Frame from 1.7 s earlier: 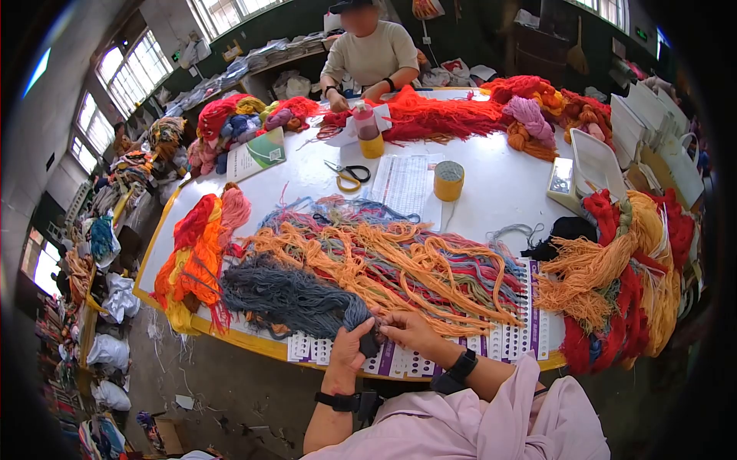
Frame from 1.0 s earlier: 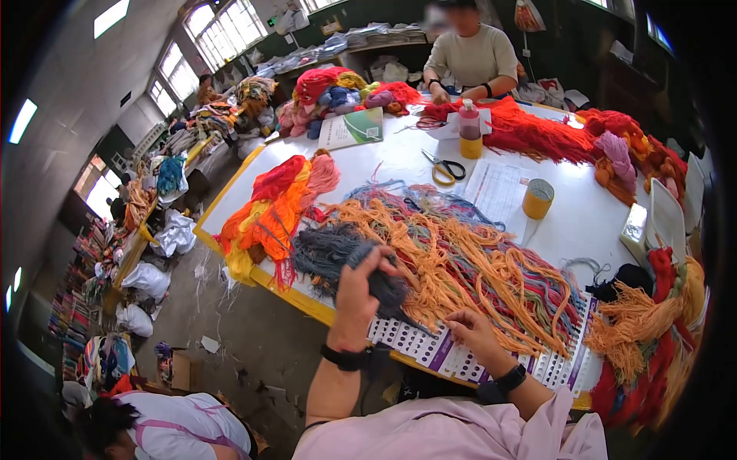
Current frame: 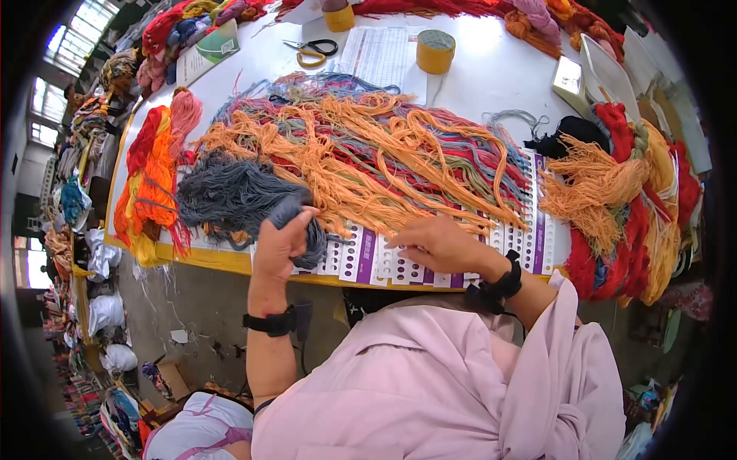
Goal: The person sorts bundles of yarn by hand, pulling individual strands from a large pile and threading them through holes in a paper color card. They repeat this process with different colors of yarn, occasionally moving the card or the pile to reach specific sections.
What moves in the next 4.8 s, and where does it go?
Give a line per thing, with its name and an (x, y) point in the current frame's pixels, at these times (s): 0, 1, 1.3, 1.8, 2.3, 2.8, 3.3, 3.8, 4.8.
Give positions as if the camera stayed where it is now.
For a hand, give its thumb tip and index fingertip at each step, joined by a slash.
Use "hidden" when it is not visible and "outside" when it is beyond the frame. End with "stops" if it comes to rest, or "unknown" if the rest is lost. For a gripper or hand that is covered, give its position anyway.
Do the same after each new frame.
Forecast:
grey-blue yarn bundle: (244, 201) (245, 199) (247, 198) (249, 198) (260, 206) (261, 208) (233, 198) (255, 190) (262, 179)
left hand: (306, 211)/(311, 208) (315, 218)/(321, 219) (315, 217)/(320, 219) (315, 217)/(322, 219) (376, 249)/(372, 253) (374, 251)/(367, 256) (320, 199)/(321, 204) (353, 195)/(356, 203) (352, 197)/(355, 203)
right hand: (405, 251)/(398, 245) (388, 284)/(394, 271) (390, 285)/(395, 274) (394, 289)/(396, 286) (401, 237)/(402, 233) (397, 237)/(397, 228) (391, 225)/(394, 221) (376, 203)/(383, 208) (376, 201)/(387, 208)

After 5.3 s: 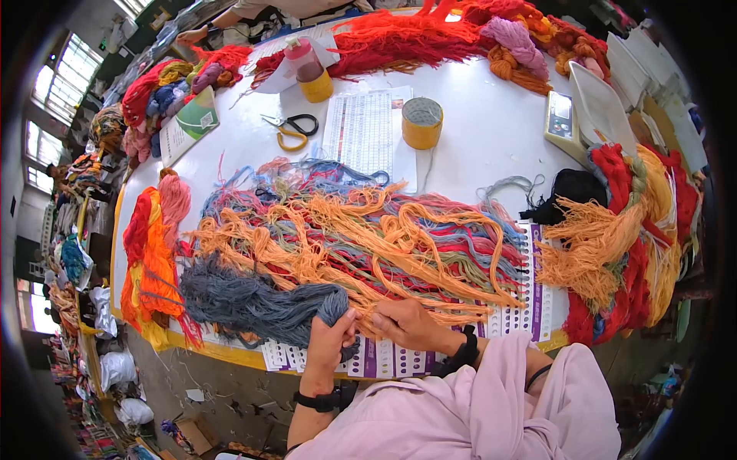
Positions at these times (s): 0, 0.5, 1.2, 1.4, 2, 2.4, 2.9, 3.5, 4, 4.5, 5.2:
grey-blue yarn bundle: (263, 304) (261, 323) (259, 330) (261, 329) (260, 330) (260, 331) (260, 330) (248, 337) (212, 317) (271, 333) (270, 327)
grey-blue yarn strand: hidden hidden hidden hidden hidden hidden hidden (347, 340) (611, 246) (460, 312) (468, 313)
left hand: (353, 309)/(356, 315) (329, 308)/(352, 298) (347, 335)/(350, 314) (355, 338)/(352, 312) (353, 341)/(349, 316) (349, 341)/(348, 318) (354, 341)/(347, 317) (304, 343)/(313, 338) (147, 312)/(149, 315) (367, 351)/(373, 348) (361, 345)/(355, 342)
right hand: (376, 319)/(385, 321) (356, 320)/(356, 323) (362, 336)/(359, 342) (368, 334)/(364, 341) (369, 336)/(367, 342) (371, 334)/(369, 343) (368, 337)/(366, 342) (380, 347)/(384, 345) (639, 225)/(641, 232) (392, 347)/(395, 345) (391, 346)/(395, 342)

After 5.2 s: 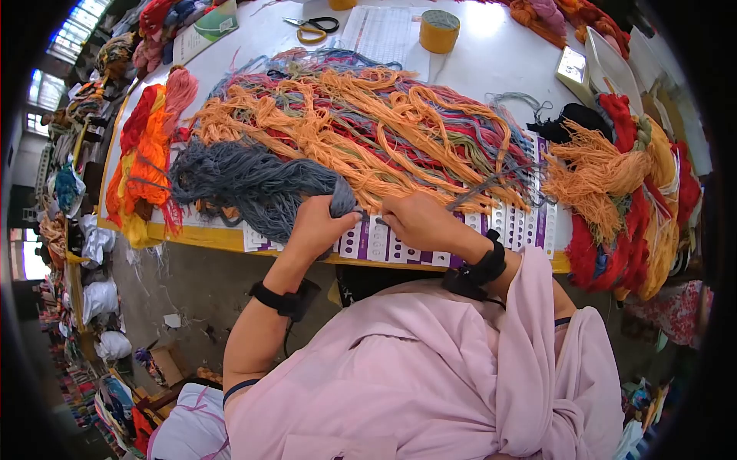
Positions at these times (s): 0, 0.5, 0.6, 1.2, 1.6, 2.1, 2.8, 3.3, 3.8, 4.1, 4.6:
grey-blue yarn bundle: (258, 184) (258, 179) (253, 177) (211, 147) (262, 171) (258, 172) (260, 172) (213, 175) (287, 169) stops
grey-blue yarn strand: (474, 191) (479, 193) (485, 189) (319, 190) hidden hidden hidden hidden hidden hidden hidden
grey-blue yarn strand: hidden hidden hidden hidden hidden hidden (366, 206) (620, 184) (476, 178) (476, 180) (483, 184)
left hand: (354, 217)/(347, 216) (372, 219)/(371, 224) (365, 213)/(361, 217) (271, 120)/(290, 127) (345, 175)/(371, 173) (358, 194)/(360, 177) (354, 197)/(361, 194) (132, 156)/(133, 154) (386, 220)/(391, 225) (395, 225)/(396, 226) (375, 210)/(376, 211)
right hand: (388, 219)/(392, 216) (387, 223)/(392, 226) (387, 224)/(393, 227) (385, 218)/(392, 223) (365, 196)/(365, 195) (376, 197)/(372, 209) (379, 210)/(377, 213) (653, 171)/(653, 179) (412, 221)/(414, 219) (410, 219)/(410, 217) (411, 228)/(416, 224)

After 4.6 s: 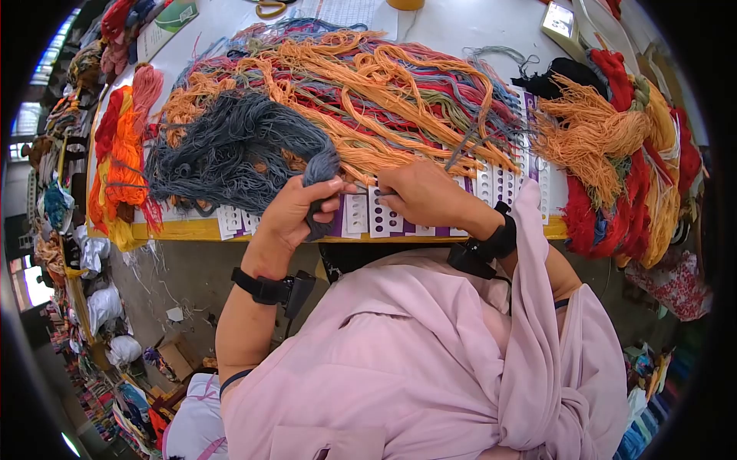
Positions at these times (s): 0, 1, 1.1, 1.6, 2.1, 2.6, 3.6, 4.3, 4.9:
grey-blue yarn bundle: (242, 149) (241, 168) (241, 168) (238, 169) (232, 172) (232, 170) (212, 162) (149, 171) (277, 126)
grey-blue yarn strand: hidden hidden hidden (346, 167) (341, 173) (350, 177) (461, 119) (630, 136) (483, 139)
left hand: (342, 184)/(345, 184) (333, 154)/(362, 149) (332, 154)/(360, 149) (316, 156)/(348, 148) (312, 157)/(342, 148) (341, 180)/(338, 148) (126, 153)/(130, 142) (33, 159)/(31, 147) (363, 175)/(373, 182)
right hand: (385, 199)/(392, 194) (373, 174)/(376, 175) (357, 178)/(359, 181) (361, 171)/(361, 180) (345, 187)/(346, 190) (358, 182)/(355, 190) (607, 135)/(606, 135) unknown

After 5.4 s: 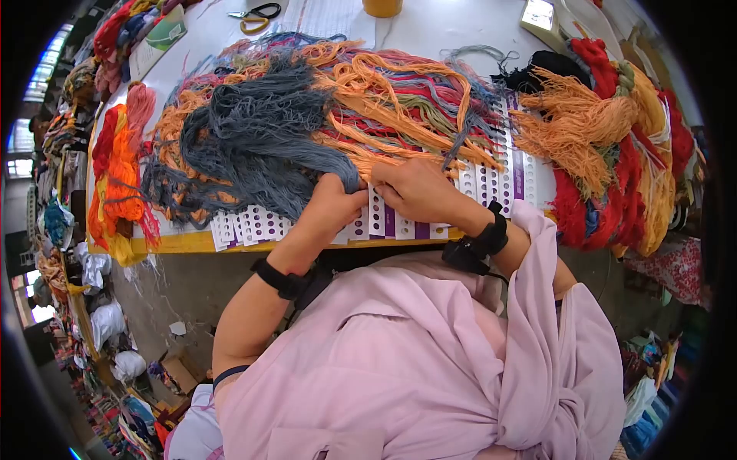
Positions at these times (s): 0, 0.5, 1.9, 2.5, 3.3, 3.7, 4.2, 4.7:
grey-blue yarn bundle: (259, 138) (260, 139) (264, 131) (260, 132) (254, 135) (245, 162) (126, 148) (75, 125)
grey-blue yarn strand: hidden hidden hidden (359, 172) (360, 150) (626, 193) (642, 188) (647, 147)
left hand: (368, 195)/(372, 194) (352, 185)/(347, 191) (337, 155)/(363, 147) (355, 175)/(354, 151) (215, 149)/(227, 139) (98, 162)/(105, 149) (22, 170)/(23, 162) unknown
right hand: (382, 188)/(384, 185) (384, 190)/(388, 186) (358, 180)/(357, 181) (370, 180)/(364, 193) (428, 160)/(423, 170) (685, 197)/(685, 198) unknown

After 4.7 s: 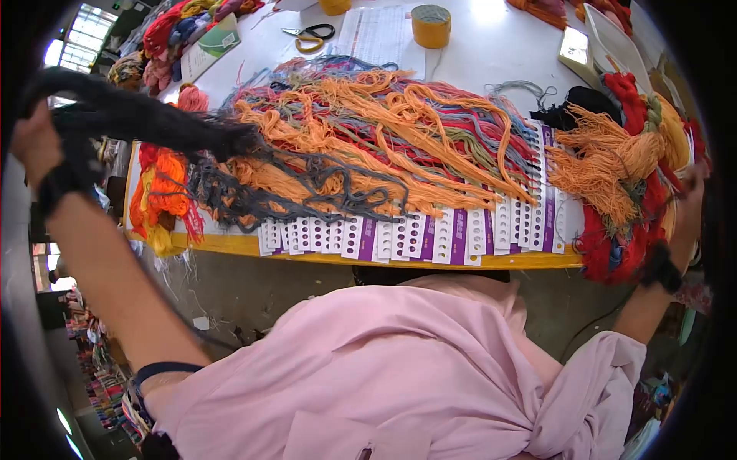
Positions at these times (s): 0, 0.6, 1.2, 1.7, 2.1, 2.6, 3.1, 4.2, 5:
grey-blue yarn bundle: (132, 117) (322, 184) (327, 184) (330, 185) (270, 158) (335, 174) stops
grey-blue yarn strand: (668, 184) (540, 216) (541, 214) (538, 214) (371, 190) hidden hidden hidden hidden
left hand: (68, 86)/(70, 80) (426, 214)/(432, 224) (431, 219)/(424, 220) (437, 215)/(438, 221) (222, 114)/(229, 113) (405, 175)/(431, 174) (400, 179)/(424, 179) (417, 205)/(417, 180) (422, 208)/(420, 180)
right hand: (694, 167)/(691, 161) (456, 219)/(458, 217) (456, 221)/(457, 216) (455, 227)/(458, 227) (454, 228)/(460, 230) (435, 202)/(433, 206) (424, 203)/(424, 206) (433, 206)/(431, 211) (439, 203)/(438, 208)

